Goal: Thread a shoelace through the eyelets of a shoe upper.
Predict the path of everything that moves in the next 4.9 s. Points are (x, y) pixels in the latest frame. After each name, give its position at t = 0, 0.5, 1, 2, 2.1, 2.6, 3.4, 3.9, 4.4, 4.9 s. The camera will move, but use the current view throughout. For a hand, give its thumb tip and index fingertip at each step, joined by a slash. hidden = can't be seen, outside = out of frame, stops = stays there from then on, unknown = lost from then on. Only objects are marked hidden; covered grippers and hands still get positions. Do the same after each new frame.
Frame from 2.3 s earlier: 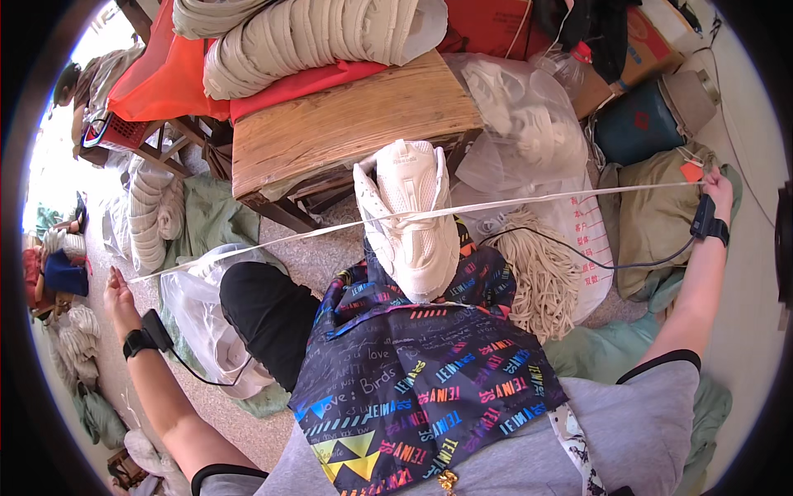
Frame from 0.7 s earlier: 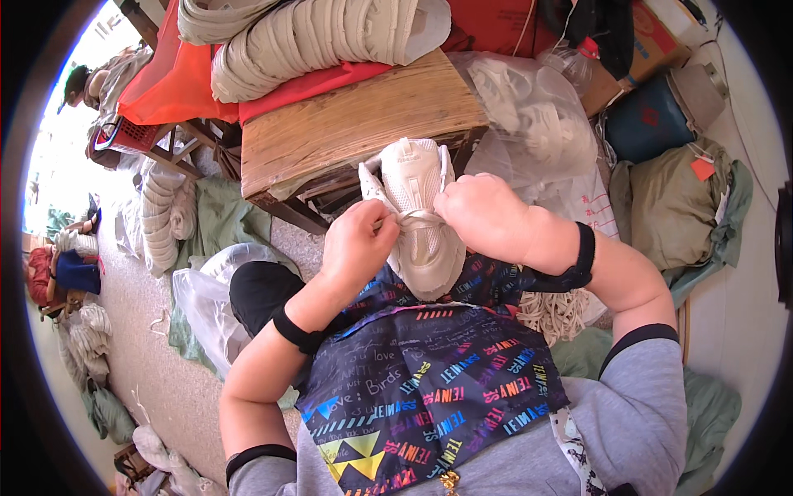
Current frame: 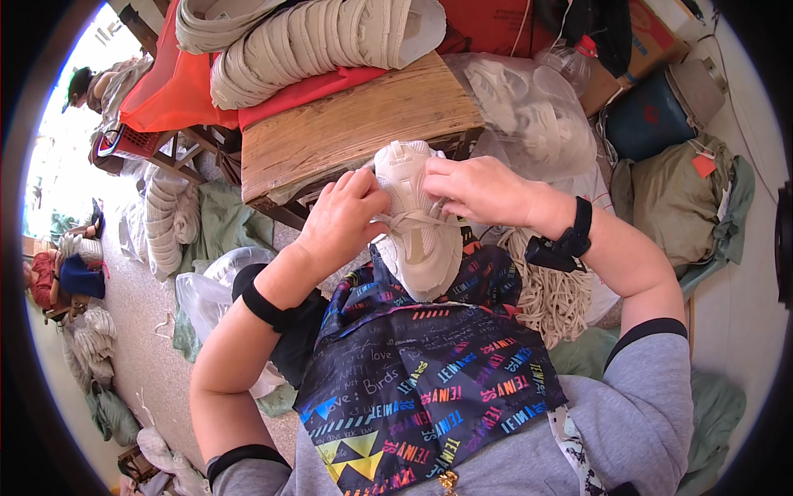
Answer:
white flat shoelace: (415, 219) (413, 214) (405, 201) (540, 153) (430, 75) (390, 195) (395, 198) (395, 200) stops
white sneaker upper: (416, 223) (418, 222) (418, 223) (413, 206) (413, 206) (413, 225) stops
left hand: (381, 228)/(382, 211) (397, 212)/(391, 212) (392, 190)/(398, 185) (476, 228)/(457, 276) (372, 121)/(394, 193) (386, 226)/(377, 218) (400, 229)/(391, 224) (398, 215)/(383, 206) (390, 222)/(378, 224) (320, 159)/(330, 215)
right hand: (448, 211)/(441, 195) (419, 200)/(431, 201) (414, 203)/(414, 205) unknown

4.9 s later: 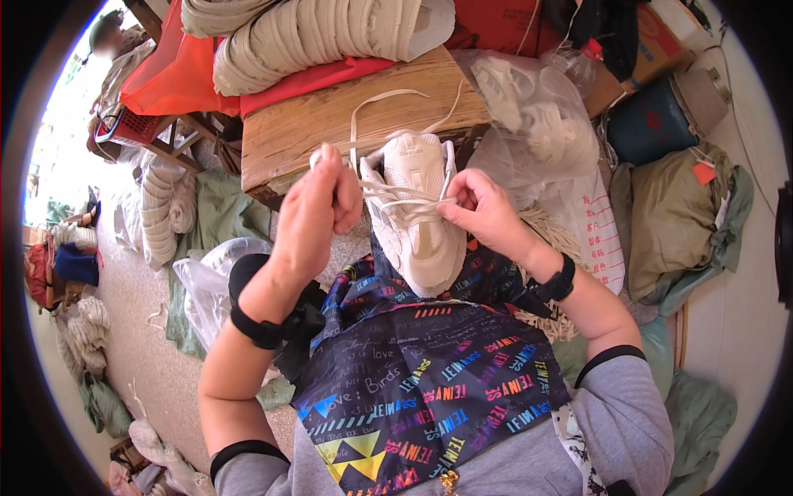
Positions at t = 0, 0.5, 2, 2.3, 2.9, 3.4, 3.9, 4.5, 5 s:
white flat shoelace: (403, 200) (412, 212) (413, 203) (416, 202) (416, 203) (418, 206) (415, 203) (415, 201) (405, 202)
left hand: (328, 148)/(335, 205) (365, 37)/(396, 125) (275, 189)/(288, 187) (363, 192)/(376, 204) (377, 214)/(384, 223) (382, 221)/(385, 237) (381, 206)/(368, 198) (393, 196)/(386, 191) (396, 138)/(412, 132)
right hand: (441, 208)/(452, 197) (428, 218)/(428, 192) (539, 166)/(533, 160) (455, 191)/(452, 192) (454, 188)/(465, 193) (457, 197)/(459, 188) (450, 198)/(453, 186) (439, 192)/(442, 188) (386, 120)/(390, 135)

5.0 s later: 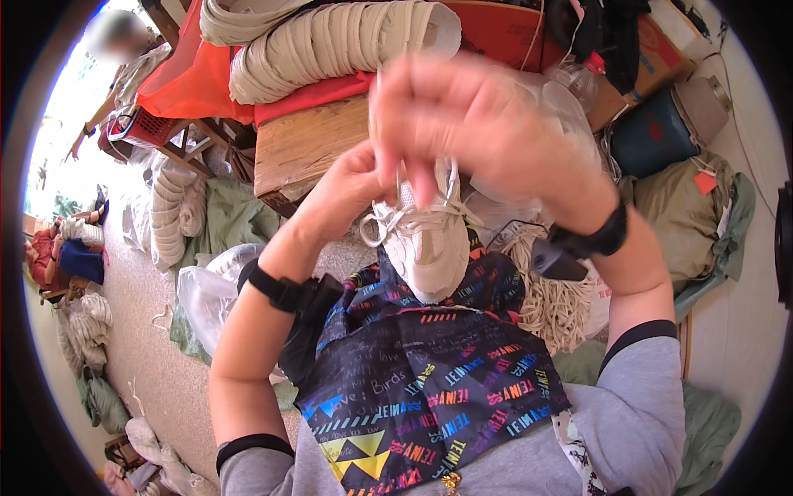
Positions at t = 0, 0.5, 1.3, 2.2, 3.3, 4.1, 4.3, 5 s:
white flat shoelace: (409, 208) (458, 146) (406, 194) (439, 152) (429, 199) (426, 200) (428, 202) (420, 209)
left hand: (402, 149)/(416, 144) (429, 164)/(419, 211) (388, 129)/(400, 167) (398, 85)/(397, 144) (402, 224)/(401, 218) (225, 176)/(227, 191) (180, 185)/(179, 195) (366, 196)/(374, 199)

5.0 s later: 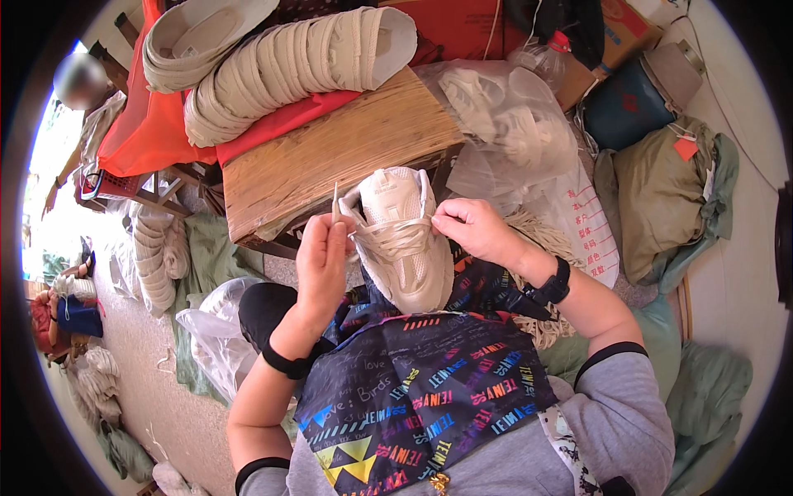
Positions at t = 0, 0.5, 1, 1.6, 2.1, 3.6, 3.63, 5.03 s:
white flat shoelace: (396, 228) (397, 229) (394, 229) (389, 236) (387, 237) (385, 248) (386, 248) (394, 210)
left hand: (340, 225)/(348, 226) (379, 225)/(371, 225) (345, 228)/(358, 247) (344, 235)/(360, 250) (354, 241)/(363, 252) (375, 234)/(369, 230) (376, 231)/(370, 230) (375, 217)/(374, 199)
right hand: (435, 220)/(438, 226) (435, 221)/(438, 215) (433, 213)/(430, 201) (406, 192)/(407, 203) (410, 208)/(403, 203) (381, 217)/(371, 201) (381, 216)/(370, 202) (412, 209)/(406, 193)

